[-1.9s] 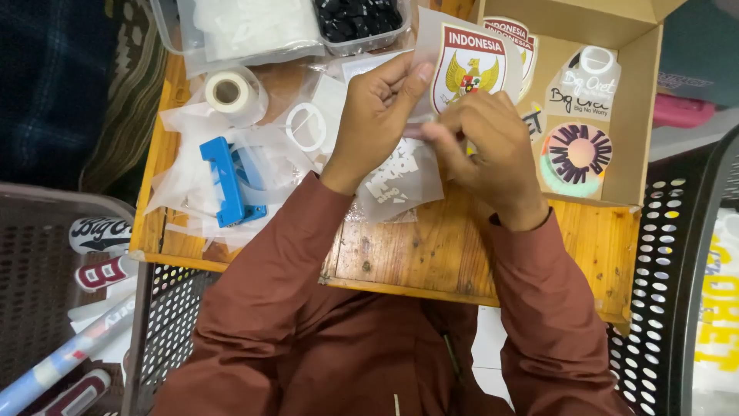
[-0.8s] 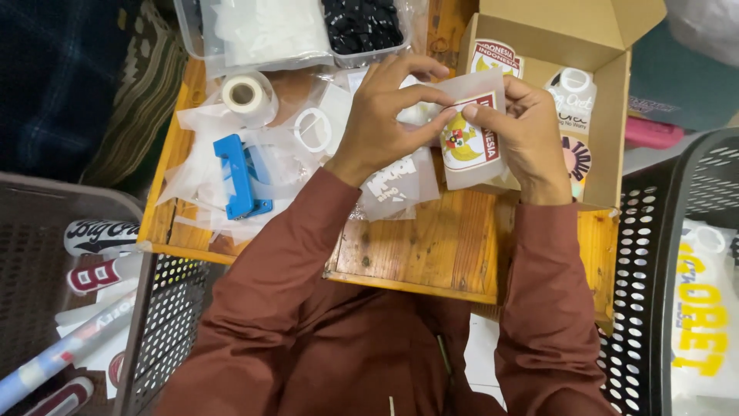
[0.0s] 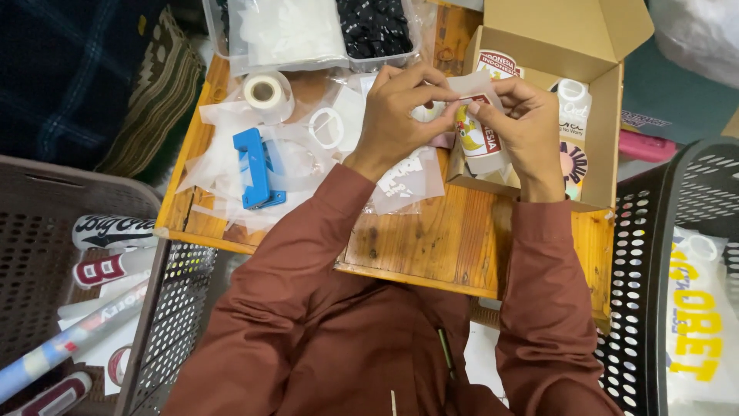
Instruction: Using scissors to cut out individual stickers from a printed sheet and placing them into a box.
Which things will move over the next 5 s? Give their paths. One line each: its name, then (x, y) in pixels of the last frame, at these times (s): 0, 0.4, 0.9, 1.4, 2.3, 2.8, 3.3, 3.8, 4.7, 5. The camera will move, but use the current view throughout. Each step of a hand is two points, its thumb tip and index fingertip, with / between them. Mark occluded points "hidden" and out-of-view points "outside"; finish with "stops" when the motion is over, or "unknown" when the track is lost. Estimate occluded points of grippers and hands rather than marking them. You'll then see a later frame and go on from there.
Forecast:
Indonesia crest sticker on translucent sheet: (476, 127) (471, 129) (481, 120) (482, 124) (477, 126) (478, 129) (475, 91) (486, 94) (477, 101) (479, 101)
left hand: (459, 103)/(457, 100) (442, 96)/(439, 109) (447, 85)/(445, 88) (469, 107)/(460, 52) (459, 100)/(462, 95) (466, 108)/(468, 100) (430, 70)/(429, 67) (448, 87)/(443, 86) (450, 95)/(438, 73) (446, 97)/(438, 71)
right hand: (469, 105)/(476, 95) (461, 108)/(469, 101) (482, 98)/(490, 91) (481, 104)/(488, 94) (478, 114)/(483, 95) (477, 120)/(474, 102) (491, 130)/(483, 79) (463, 104)/(475, 87) (467, 104)/(466, 92) (469, 104)/(470, 92)

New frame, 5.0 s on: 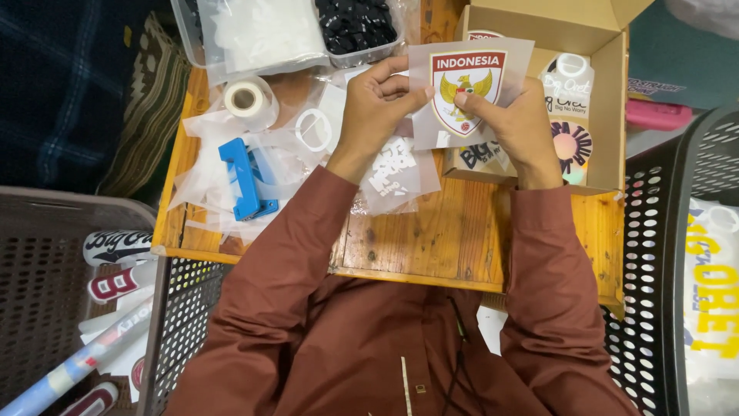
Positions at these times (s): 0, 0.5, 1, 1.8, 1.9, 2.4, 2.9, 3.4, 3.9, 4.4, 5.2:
Indonesia crest sticker on translucent sheet: (466, 91) (445, 99) (450, 98) (446, 101) (448, 99) (458, 94) (456, 96) (454, 96) (450, 97) (461, 90) (451, 97)
left hand: (432, 90)/(422, 62) (419, 99)/(427, 53) (426, 98)/(426, 54) (419, 98)/(427, 63) (418, 97)/(425, 61) (436, 96)/(424, 60) (426, 101)/(432, 73) (426, 104)/(432, 72) (428, 102)/(433, 82) (433, 94)/(428, 64) (426, 99)/(427, 69)
right hand: (456, 96)/(456, 82) (439, 102)/(440, 93) (443, 101)/(442, 92) (440, 102)/(442, 97) (442, 103)/(443, 95) (449, 97)/(450, 85) (444, 100)/(445, 85) (442, 101)/(447, 89) (440, 101)/(443, 90) (449, 94)/(454, 77) (441, 99)/(442, 87)

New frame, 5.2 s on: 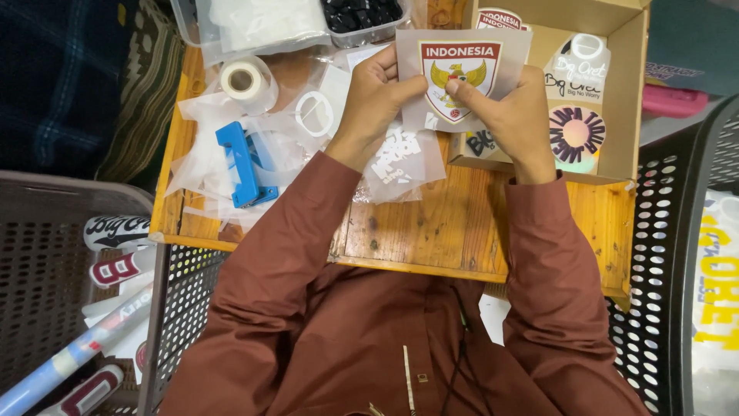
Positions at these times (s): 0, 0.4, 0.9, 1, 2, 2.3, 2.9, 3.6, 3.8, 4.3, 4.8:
Indonesia crest sticker on translucent sheet: (460, 79) (456, 83) (480, 64) (480, 63) (477, 64) (485, 56) (487, 49) (481, 40) (479, 38) (486, 36) (478, 34)
left hand: (433, 81)/(435, 48) (427, 87)/(436, 37) (449, 81)/(453, 61) (450, 83)/(454, 60) (455, 88)/(472, 77) (451, 78)/(456, 98) (454, 83)/(462, 88) (452, 79)/(470, 84) (452, 77)/(449, 105) (453, 78)/(458, 99) (449, 74)/(439, 105)
right hand: (449, 81)/(450, 68) (446, 83)/(450, 83) (466, 72)/(475, 48) (466, 71)/(478, 45) (465, 85)/(465, 86) (465, 79)/(466, 85) (463, 76)/(462, 79) (466, 67)/(464, 69) (462, 69)/(458, 71) (469, 65)/(467, 65) (459, 74)/(458, 74)

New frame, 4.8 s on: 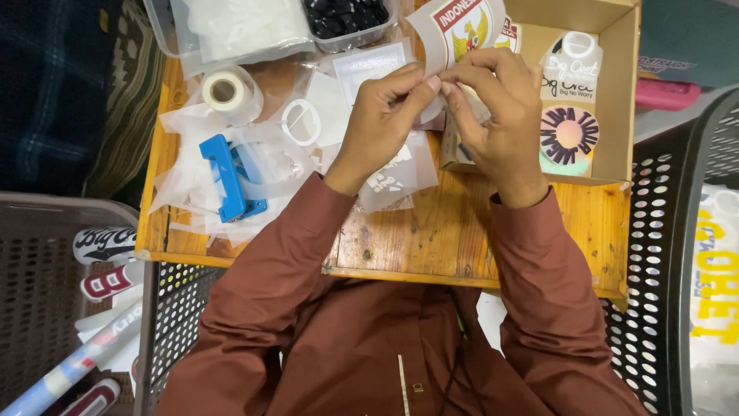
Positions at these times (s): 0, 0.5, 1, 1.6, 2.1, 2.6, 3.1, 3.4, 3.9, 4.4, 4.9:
Indonesia crest sticker on translucent sheet: (464, 39) (463, 47) (467, 43) (462, 48) (459, 59) (416, 31) (375, 15) outside (420, 5) (448, 32) (453, 44)
pink-handled thread snips: hidden (418, 121) (418, 121) (418, 121) (418, 121) (418, 121) (384, 121) (380, 125) (504, 59) (542, 62) (544, 65)
left hand: (436, 81)/(426, 112) (436, 82)/(456, 65) (435, 82)/(456, 66) (428, 74)/(446, 65) (420, 69)/(438, 68) (383, 38)/(389, 25) (340, 34)/(354, 14) (330, 11)/outside (376, 37)/outside (374, 55)/outside (346, 17)/outside
right hand: (446, 80)/(444, 80) (461, 70)/(454, 69) (456, 74)/(450, 70) (481, 68)/(475, 67) (470, 64)/(505, 19) (514, 36)/(541, 5) (380, 118)/(382, 112) (388, 141)/(378, 107) (502, 40)/(496, 73) (493, 45)/(501, 54) (497, 48)/(506, 53)

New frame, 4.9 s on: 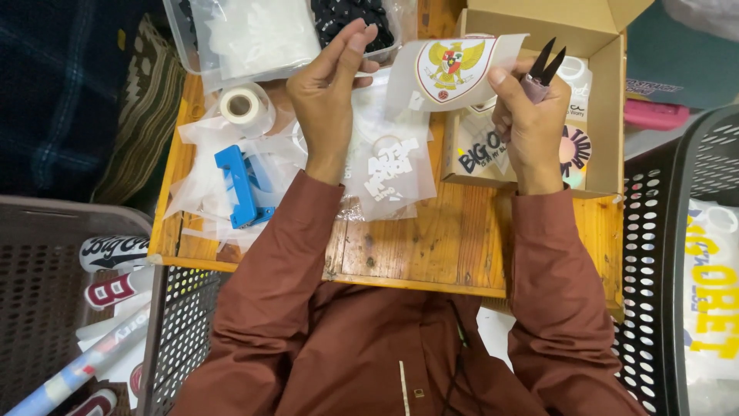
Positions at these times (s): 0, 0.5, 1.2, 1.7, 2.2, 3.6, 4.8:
Indonesia crest sticker on translucent sheet: (454, 67) (441, 81) (448, 99) (386, 45) (401, 44) (408, 72) (406, 78)
pink-handled thread snips: (535, 86) (533, 88) (542, 85) (501, 93) (449, 124) (464, 112) (464, 112)
left hand: (357, 42)/(357, 22) (418, 96)/(414, 48) (437, 127)/(437, 105) (400, 68)/(385, 38) (415, 76)/(408, 55) (425, 104)/(423, 88) (430, 103)/(428, 102)
right hand: (494, 71)/(502, 75) (515, 70)/(511, 102) (496, 73)/(492, 69) (516, 60)/(473, 62) (454, 92)/(437, 94) (475, 96)/(449, 79) (470, 92)/(461, 128)

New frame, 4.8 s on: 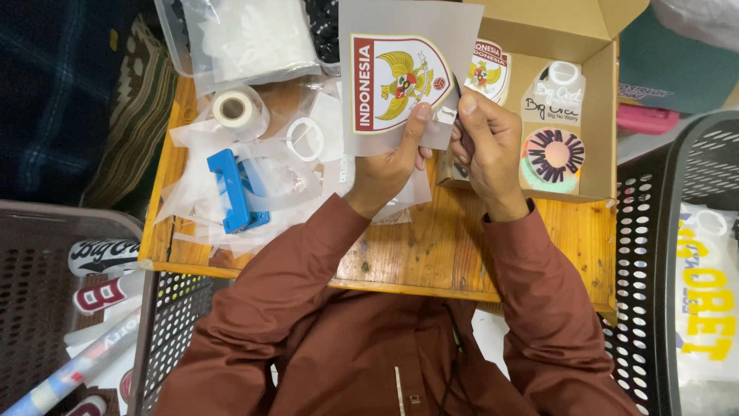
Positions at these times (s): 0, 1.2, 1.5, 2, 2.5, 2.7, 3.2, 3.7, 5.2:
Indonesia crest sticker on translucent sheet: (403, 83) (410, 88) (413, 89) (414, 89) (381, 71) (394, 76) (428, 94) stops
pink-handled thread snips: (462, 120) (466, 116) (468, 117) (469, 117) (480, 120) (479, 122) (483, 113) stops
left hand: (427, 109)/(425, 108) (432, 119)/(430, 107) (435, 119)/(433, 107) (435, 120)/(434, 113) (403, 96)/(412, 106) (415, 100)/(421, 114) (448, 122)/(439, 121) (444, 130)/(439, 119) (445, 123)/(439, 104)
right hand: (467, 98)/(458, 133) (475, 98)/(456, 116) (477, 97)/(462, 119) (477, 97)/(464, 120) (488, 96)/(453, 97) (488, 98)/(451, 101) (494, 93)/(465, 111) (491, 98)/(467, 124) (492, 99)/(459, 108)

